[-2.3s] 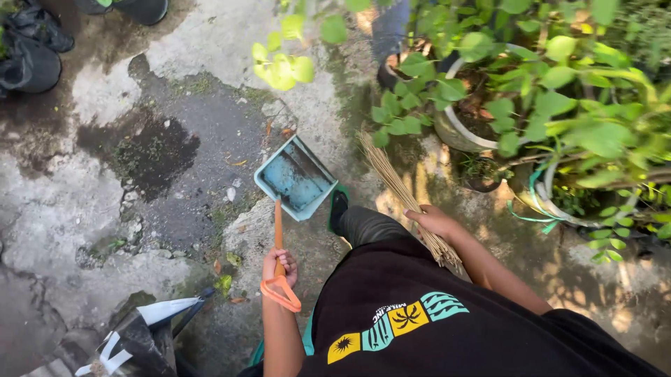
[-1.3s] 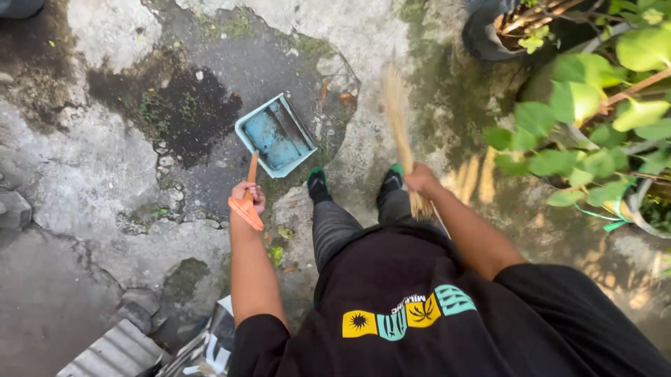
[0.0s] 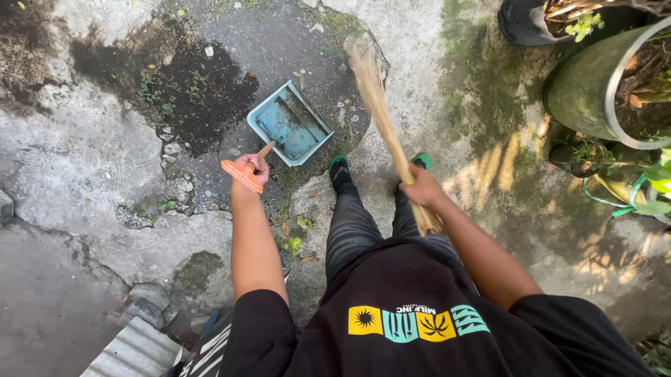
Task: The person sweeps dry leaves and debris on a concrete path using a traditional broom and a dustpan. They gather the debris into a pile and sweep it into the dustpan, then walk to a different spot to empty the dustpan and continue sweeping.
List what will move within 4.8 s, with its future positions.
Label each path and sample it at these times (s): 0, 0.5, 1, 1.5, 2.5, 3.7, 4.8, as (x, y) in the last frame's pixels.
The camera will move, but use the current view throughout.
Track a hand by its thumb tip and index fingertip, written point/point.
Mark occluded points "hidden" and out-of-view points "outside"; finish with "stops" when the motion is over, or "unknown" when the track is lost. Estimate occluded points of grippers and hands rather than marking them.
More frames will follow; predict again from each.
blue dustpan with orange handle: (288, 126) (288, 122) (291, 119) (303, 107) (302, 112) (276, 111) (280, 130)
straw stick broom: (389, 134) (358, 139) (406, 176) (384, 178) (447, 187) (377, 177) (378, 127)
left hand: (258, 153)/(262, 153) (249, 142)/(245, 145) (254, 146)/(251, 148) (281, 127)/(282, 125) (254, 158)/(251, 161) (253, 147)/(252, 152) (241, 168)/(242, 173)
right hand: (400, 186)/(406, 168) (380, 186)/(375, 167) (429, 221)/(429, 197) (404, 219)/(400, 202) (447, 226)/(454, 209) (402, 221)/(402, 197) (391, 173)/(395, 149)

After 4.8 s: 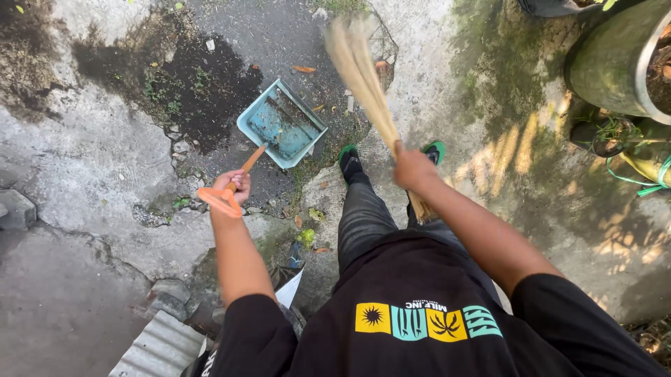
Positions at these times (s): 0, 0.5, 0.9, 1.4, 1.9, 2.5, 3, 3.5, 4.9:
blue dustpan with orange handle: (281, 126) (278, 128) (259, 141) stops
straw stick broom: (383, 120) (408, 165) (408, 157) (357, 198) (356, 189) (369, 177) (364, 130) (378, 178) (367, 189)
curved yellow leaf: (318, 108) (318, 108) (318, 108) (275, 133) (280, 133) (275, 136) (250, 154) stops
left hand: (243, 168)/(245, 173) (235, 172)/(239, 175) (225, 192)/(226, 195) (233, 183)/(229, 188) (239, 186)/(240, 189) (239, 194)/(241, 197) (249, 192)/(246, 195) stops
right hand: (398, 168)/(401, 142) (440, 219)/(439, 185) (426, 202)/(429, 176) (388, 233)/(383, 203) (376, 216)/(373, 199) (393, 210)/(394, 196) (387, 175)/(386, 151) (407, 218)/(398, 182) (392, 213)/(385, 189)

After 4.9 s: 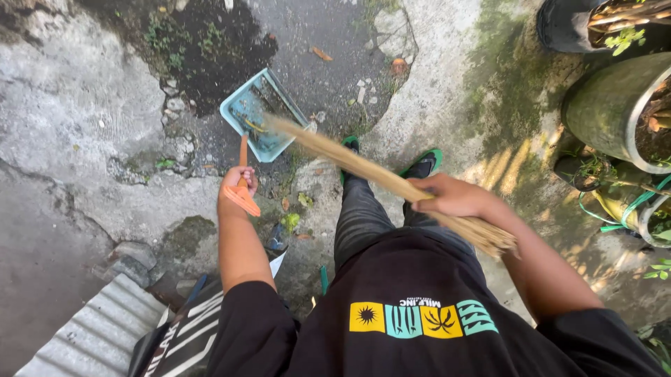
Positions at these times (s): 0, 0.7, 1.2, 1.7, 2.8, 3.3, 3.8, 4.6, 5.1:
blue dustpan with orange handle: (263, 117) (263, 120) (260, 129) (257, 133) (256, 156) (254, 148) (254, 102) (273, 102) (273, 102)
straw stick broom: (386, 180) (338, 172) (362, 185) (387, 173) (352, 171) (383, 124) (387, 171) (392, 181) (384, 169)
curved yellow leaf: (255, 127) (254, 127) (251, 139) (250, 142) (253, 167) (248, 159) (249, 114) (268, 120) (269, 119)
left hand: (252, 168)/(248, 171) (250, 171)/(247, 174) (237, 182)/(235, 186) (214, 194)/(213, 198) (229, 207)/(229, 209) (224, 209)/(219, 213) (219, 175)/(214, 179) (244, 146)/(236, 150) (254, 146)/(248, 149)
right hand: (410, 208)/(402, 184) (374, 209)/(365, 186) (381, 214)/(382, 195) (399, 213)/(400, 188) (378, 208)/(372, 186) (403, 171)/(400, 142) (408, 200)/(400, 169) (411, 212)/(407, 184) (403, 201)/(399, 168)

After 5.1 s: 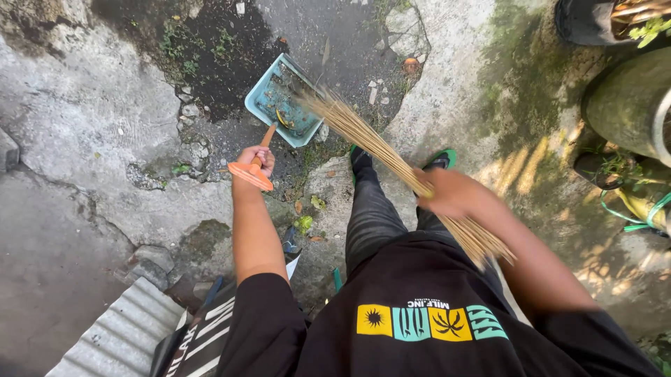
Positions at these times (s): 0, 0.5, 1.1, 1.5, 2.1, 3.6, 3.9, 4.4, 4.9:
blue dustpan with orange handle: (286, 103) (287, 103) (286, 101) (290, 100) (286, 100) (462, 122) (566, 178) outside outside
straw stick broom: (401, 171) (379, 165) (384, 166) (389, 121) (377, 121) (517, 263) (510, 284) (602, 348) outside
orange-brown dry leaf: (326, 50) (326, 50) (326, 50) (326, 50) (326, 50) (466, 121) (581, 174) outside outside
curved yellow leaf: (282, 119) (282, 121) (282, 118) (283, 117) (280, 117) (442, 132) (544, 178) (665, 279) outside
left hand: (268, 147)/(262, 151) (270, 148)/(264, 151) (272, 148)/(266, 151) (274, 145)/(266, 148) (274, 147)/(266, 151) (370, 180)/(361, 175) (461, 193)/(459, 189) (603, 272)/(600, 265) outside
right hand: (421, 204)/(417, 169) (399, 190)/(392, 162) (408, 198)/(401, 171) (406, 167)/(404, 152) (396, 164)/(395, 149) (507, 280)/(505, 268) (505, 294)/(494, 293) (596, 369)/(588, 351) outside

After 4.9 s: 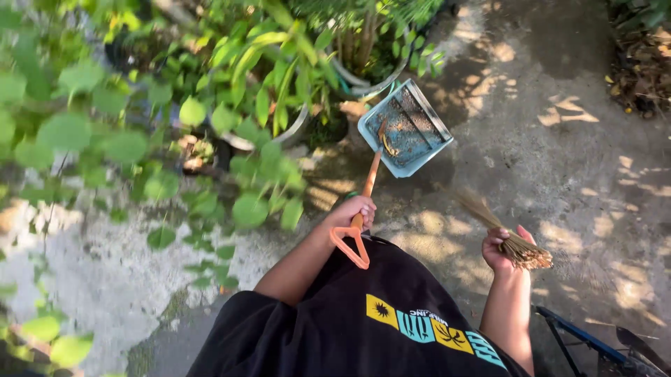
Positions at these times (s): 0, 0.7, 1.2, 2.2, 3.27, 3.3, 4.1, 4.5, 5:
blue dustpan with orange handle: (404, 130) (562, 19) outside outside outside outside outside outside outside
straw stick broom: (503, 237) (627, 152) outside outside outside outside outside outside outside
orange-brown dry leaf: (383, 130) (538, 17) outside hidden hidden hidden hidden hidden hidden
curved yellow leaf: (389, 147) (543, 36) outside hidden hidden hidden hidden hidden hidden
left hand: (374, 206)/(362, 206) (511, 85)/(500, 83) outside outside outside outside outside outside outside
right hand: (523, 223)/(501, 220) (649, 146)/(634, 146) outside outside outside outside outside outside outside

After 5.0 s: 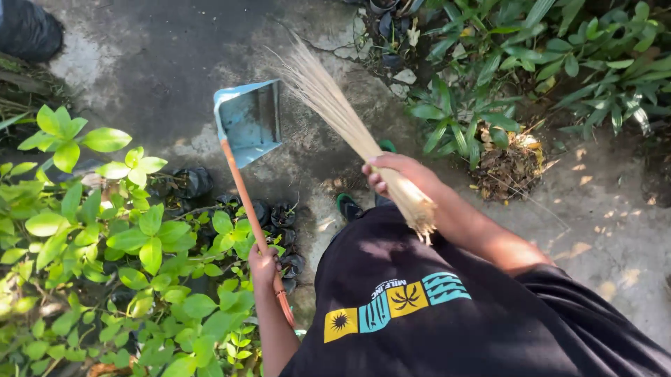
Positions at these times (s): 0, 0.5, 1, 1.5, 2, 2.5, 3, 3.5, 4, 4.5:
blue dustpan with orange handle: (248, 124) (227, 84) (201, 25) outside outside (201, 22) (204, 22) stops
straw stick broom: (359, 138) (373, 84) (355, 37) (341, 3) (332, 2) outside outside (334, 18) (323, 16) outside
left hand: (275, 249)/(269, 247) (247, 189)/(247, 191) (204, 122)/(200, 123) (180, 68)/(175, 69) (176, 62)/(175, 63) (178, 78)/(178, 78) stops
right hand: (374, 158)/(369, 160) (370, 91)/(373, 95) (350, 61)/(354, 65) (332, 31)/(333, 35) (319, 22)/(322, 31) (290, 7)/(300, 16) (296, 9)/(308, 14) (319, 28)/(322, 32) (312, 24)/(316, 33) outside/(304, 2)

